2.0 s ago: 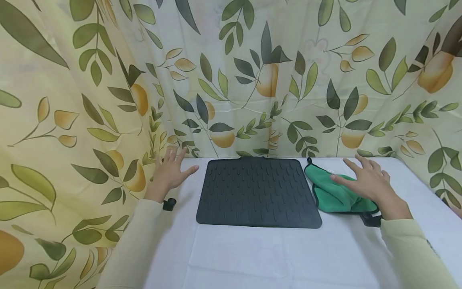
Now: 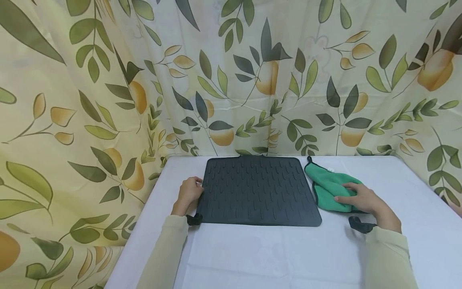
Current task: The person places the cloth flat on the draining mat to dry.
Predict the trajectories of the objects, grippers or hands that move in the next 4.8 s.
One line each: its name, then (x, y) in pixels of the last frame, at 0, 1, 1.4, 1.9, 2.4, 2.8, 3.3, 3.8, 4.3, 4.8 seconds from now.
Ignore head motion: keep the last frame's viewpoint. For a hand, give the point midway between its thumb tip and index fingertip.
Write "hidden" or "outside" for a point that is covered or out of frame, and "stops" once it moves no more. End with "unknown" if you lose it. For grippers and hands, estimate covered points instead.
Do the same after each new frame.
green cloth with black trim: (335, 190) (338, 186) (339, 181) (337, 175) (332, 170) (322, 168) (310, 168) (295, 171) (281, 174) (268, 177)
right hand: (348, 191) (353, 175) (354, 167) (354, 160) (350, 156) (339, 154) (324, 156) (309, 159) (295, 164) (284, 168)

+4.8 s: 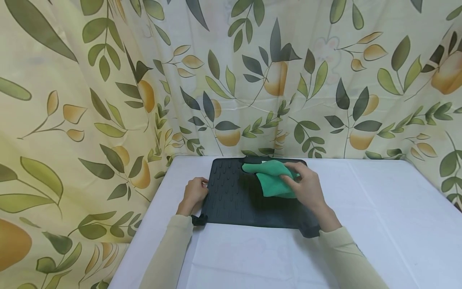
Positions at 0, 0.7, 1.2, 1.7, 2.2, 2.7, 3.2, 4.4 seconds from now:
green cloth with black trim: (274, 178) (262, 190) (262, 192) (261, 192) (264, 192) (265, 192) (266, 192) (263, 185)
left hand: (215, 185) (215, 185) (215, 185) (217, 185) (227, 183) (239, 184) (242, 187) (236, 170)
right hand: (291, 170) (277, 182) (275, 190) (280, 183) (306, 180) (310, 190) (308, 195) (311, 174)

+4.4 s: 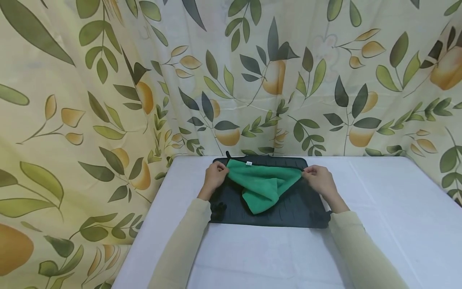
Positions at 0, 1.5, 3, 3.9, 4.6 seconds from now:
left hand: (235, 169) (236, 166) (255, 194) (241, 190) (241, 192)
right hand: (311, 173) (305, 168) (291, 195) (311, 188) (310, 198)

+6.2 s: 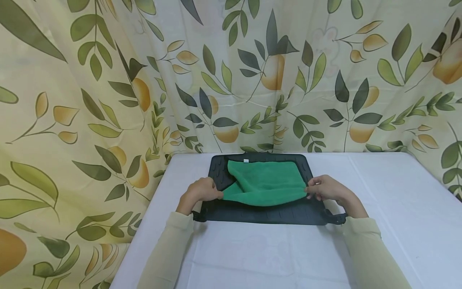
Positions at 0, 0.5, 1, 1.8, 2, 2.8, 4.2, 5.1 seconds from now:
left hand: (225, 196) (232, 195) (228, 196) (231, 171) (233, 169) (234, 160) (233, 160) (231, 175)
right hand: (313, 191) (311, 191) (312, 192) (310, 175) (307, 167) (305, 161) (303, 163) (305, 175)

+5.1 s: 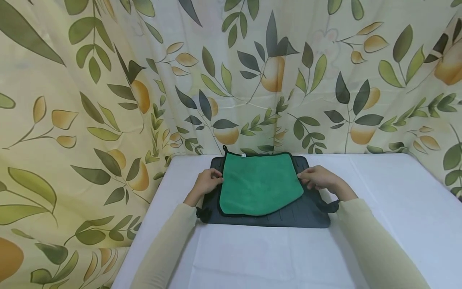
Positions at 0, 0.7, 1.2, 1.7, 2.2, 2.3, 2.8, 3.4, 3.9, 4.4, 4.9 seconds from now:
left hand: (231, 177) (231, 198) (230, 195) (229, 194) (229, 204) (230, 204) (229, 199) (229, 201) (236, 207) (234, 199) (232, 201)
right hand: (306, 176) (308, 192) (307, 186) (308, 186) (311, 195) (311, 195) (311, 195) (314, 199) (310, 205) (311, 200) (313, 202)

